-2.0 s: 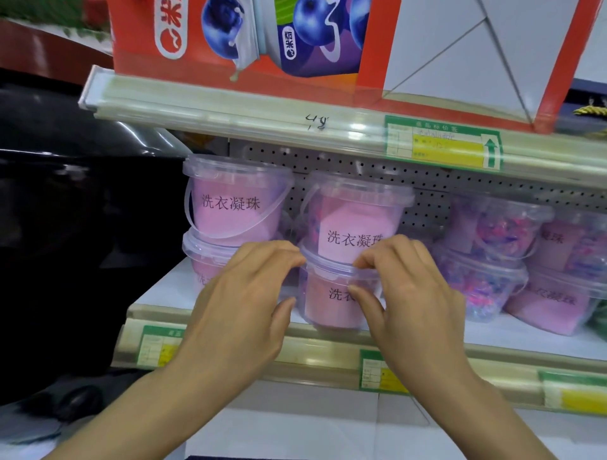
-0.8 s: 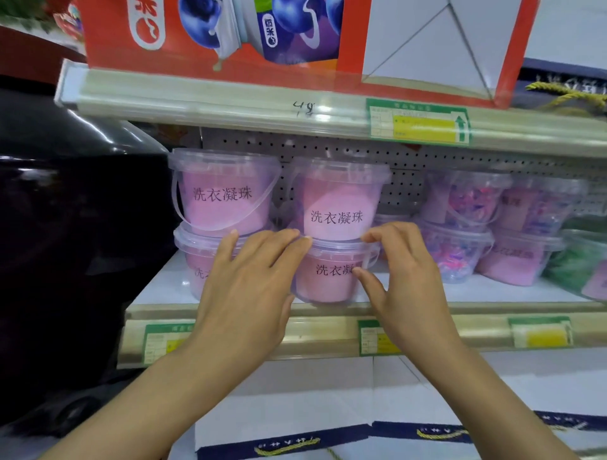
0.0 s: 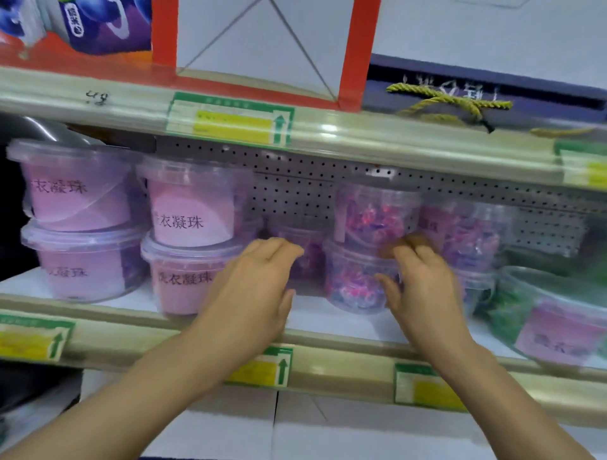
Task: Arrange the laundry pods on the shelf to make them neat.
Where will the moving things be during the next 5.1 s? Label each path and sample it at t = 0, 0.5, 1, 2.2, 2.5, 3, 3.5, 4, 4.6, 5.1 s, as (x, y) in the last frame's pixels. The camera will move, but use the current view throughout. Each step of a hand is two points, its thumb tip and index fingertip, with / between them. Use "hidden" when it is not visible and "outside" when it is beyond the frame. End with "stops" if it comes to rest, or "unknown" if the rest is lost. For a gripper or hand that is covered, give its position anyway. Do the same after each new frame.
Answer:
clear tub of pink and blue pods: (376, 214) (381, 219) (409, 232) (416, 234) (417, 234) (417, 233) (416, 233) (415, 232) (412, 232) (383, 228)
clear tub of pink and blue pods: (358, 278) (368, 281) (392, 302) (398, 303) (398, 303) (397, 304) (397, 302) (397, 302) (394, 302) (363, 297)
small pink-labelled pod tub: (303, 247) (303, 247) (318, 245) (333, 249) (325, 254) (323, 254) (320, 251) (319, 250) (319, 252) (301, 252)
left hand: (283, 298)/(297, 256) (312, 257)/(315, 224) (299, 241)/(306, 219) (323, 250)/(335, 221) (291, 255)/(311, 230) (295, 250)/(310, 223) (297, 245)/(314, 221) (295, 239)/(313, 226) (297, 242)/(318, 229) (265, 292)/(285, 236)
right hand: (380, 291)/(390, 267) (413, 294)/(417, 269) (449, 289)/(448, 268) (428, 302)/(441, 279) (427, 303)/(442, 280) (425, 303)/(442, 281) (422, 302)/(442, 281) (420, 302)/(441, 282) (431, 298)/(436, 281) (391, 288)/(401, 274)

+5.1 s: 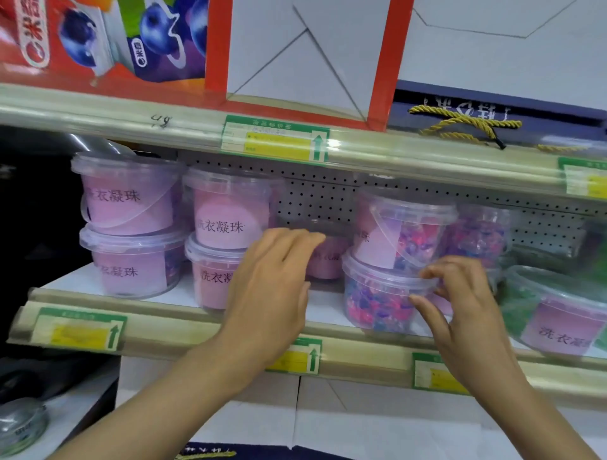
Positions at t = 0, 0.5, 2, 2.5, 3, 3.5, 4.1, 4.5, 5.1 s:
clear tub of pink and blue pods: (402, 232) (350, 223) (371, 223) (447, 246) (458, 257) (449, 248) (361, 224) (352, 222) (347, 223)
clear tub of pink and blue pods: (384, 294) (339, 288) (350, 292) (354, 290) (353, 288) (348, 287) (337, 288) (332, 290) (330, 289)
left hand: (295, 290)/(313, 239) (266, 310)/(283, 269) (329, 275)/(328, 252) (359, 298)/(363, 248) (348, 286)/(353, 255) (349, 292)/(350, 252) (325, 279)/(318, 235) (323, 279)/(316, 218) (315, 284)/(309, 223)
right hand: (410, 286)/(418, 273) (355, 288)/(363, 269) (385, 225)/(411, 201) (466, 249)/(499, 234) (484, 261)/(517, 245) (476, 256)/(511, 242) (381, 224)/(396, 186) (329, 251)/(397, 201) (346, 251)/(366, 231)

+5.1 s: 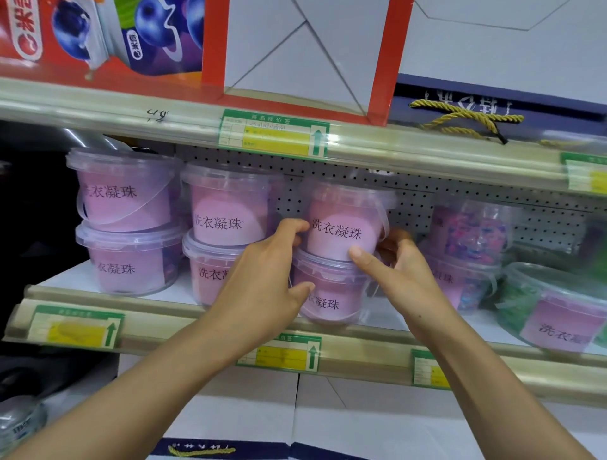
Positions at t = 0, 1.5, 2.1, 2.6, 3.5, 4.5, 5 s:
clear tub of pink and blue pods: (347, 220) (334, 218) stops
clear tub of pink and blue pods: (330, 286) (302, 279) stops
clear tub of pink and purple pods: (470, 230) (470, 230) (470, 230) (470, 230) (470, 230) (448, 236) (446, 235)
clear tub of pink and purple pods: (460, 284) (460, 284) (460, 284) (460, 284) (460, 284) (422, 300) (424, 300)
small pink pod tub: hidden (412, 252) (406, 255) (403, 257) (399, 261) hidden hidden
left hand: (315, 281)/(309, 220) (381, 319)/(396, 284) (405, 257)/(407, 233) (394, 235)/(398, 222) (395, 243)/(398, 227) (437, 306)/(417, 241) (437, 293)/(414, 218)
right hand: (346, 248)/(365, 227) (491, 312)/(501, 286) (516, 282)/(509, 271) (534, 284)/(518, 272) (540, 294)/(520, 279) (499, 316)/(484, 280) (476, 247)/(481, 220)

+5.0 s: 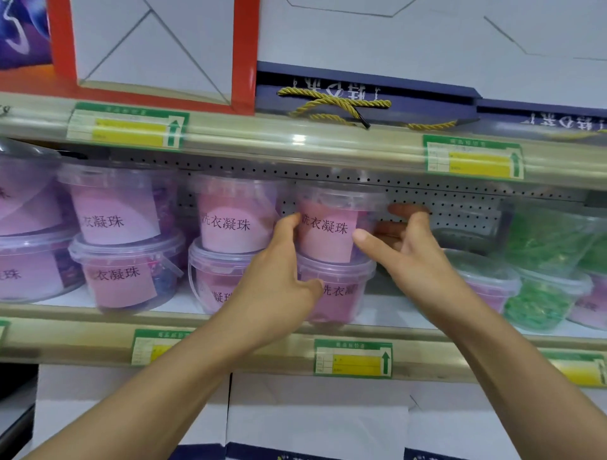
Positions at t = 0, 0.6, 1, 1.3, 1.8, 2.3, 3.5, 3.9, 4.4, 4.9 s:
clear tub of pink and purple pods: (335, 289) (333, 287) (331, 288) (328, 287) (325, 286) (307, 283) stops
green pod tub with pink label: (482, 283) (482, 283) (482, 283) (482, 283) (482, 283) (482, 283) (583, 310) (562, 302) outside outside
green pod tub with pink label: (426, 245) (426, 245) (426, 245) (426, 245) (426, 245) (426, 245) (439, 253) (422, 250) (441, 273) (437, 277)
left hand: (324, 281)/(308, 207) (325, 289)/(312, 218) (317, 290)/(307, 221) (314, 293)/(308, 233) (321, 295)/(312, 231) (394, 320)/(403, 273) (428, 266)/(423, 233) (404, 241)/(405, 232) (423, 273)/(434, 239) (407, 264)/(426, 236)
right hand: (352, 233)/(377, 207) (359, 229)/(354, 223) (360, 244)/(358, 227) (355, 246)/(359, 228) (362, 253)/(373, 231) (508, 311)/(499, 276) (593, 317)/(602, 294) (579, 320)/(599, 297) outside outside

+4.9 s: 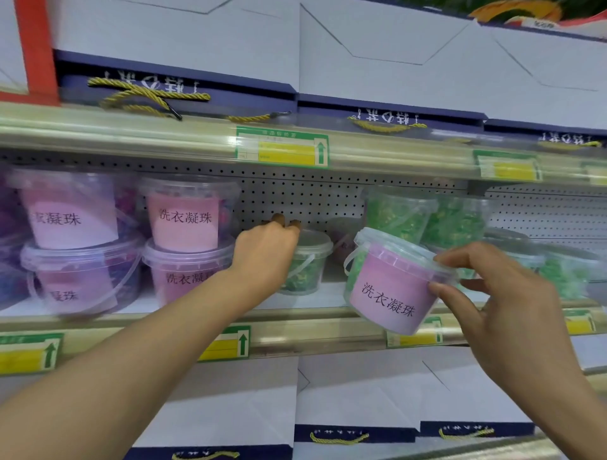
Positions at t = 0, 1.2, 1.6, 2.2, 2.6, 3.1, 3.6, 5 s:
green pod tub with pink label: (396, 281) (331, 217) (301, 219) (293, 220) (288, 218) stops
green pod tub with pink label: (302, 261) (289, 277) (291, 278) (290, 279) (293, 275) stops
left hand: (272, 250)/(291, 223) (233, 268)/(265, 234) (270, 267)/(263, 226) (278, 286)/(271, 223) (275, 318)/(281, 257) (282, 323)/(294, 262) (368, 303)/(371, 236) (486, 310)/(488, 254)
right hand: (433, 286)/(440, 270) (372, 212)/(377, 194) (330, 222)/(339, 185) (310, 247)/(323, 226) (379, 263)/(390, 236) (398, 265)/(411, 254) (404, 268)/(417, 256) (576, 283)/(597, 254)

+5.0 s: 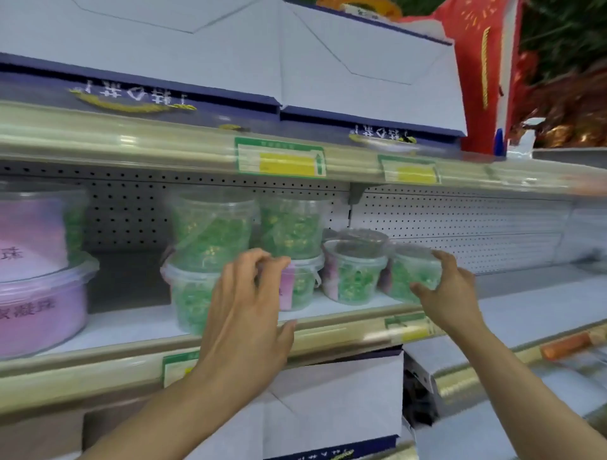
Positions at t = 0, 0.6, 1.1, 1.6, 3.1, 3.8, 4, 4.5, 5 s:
clear tub of green pods: (212, 230) (212, 230) (212, 230) (216, 227) (241, 227) stops
clear tub of green pods: (196, 297) (196, 297) (196, 297) (212, 293) (198, 284) stops
clear tub of green pods: (413, 273) (442, 245) (362, 227) (356, 227) (356, 227) (356, 227) hidden hidden hidden
small pod tub with pink label: hidden hidden hidden hidden hidden (133, 273) (139, 275) (134, 263) (127, 254)
left hand: (290, 331)/(287, 264) (360, 300)/(365, 249) (313, 337)/(316, 283) (210, 309)/(168, 257) (157, 270)/(172, 253) (29, 324)/(14, 270) (26, 317)/outside (44, 314)/outside (43, 316)/outside
right hand: (413, 286)/(432, 254) (450, 245)/(467, 237) (376, 216)/(385, 213) (299, 297)/(296, 268) (208, 279)/(214, 259) (147, 270)/(152, 230) (157, 261)/(162, 241) (152, 250)/(148, 235) (128, 249)/(136, 229)

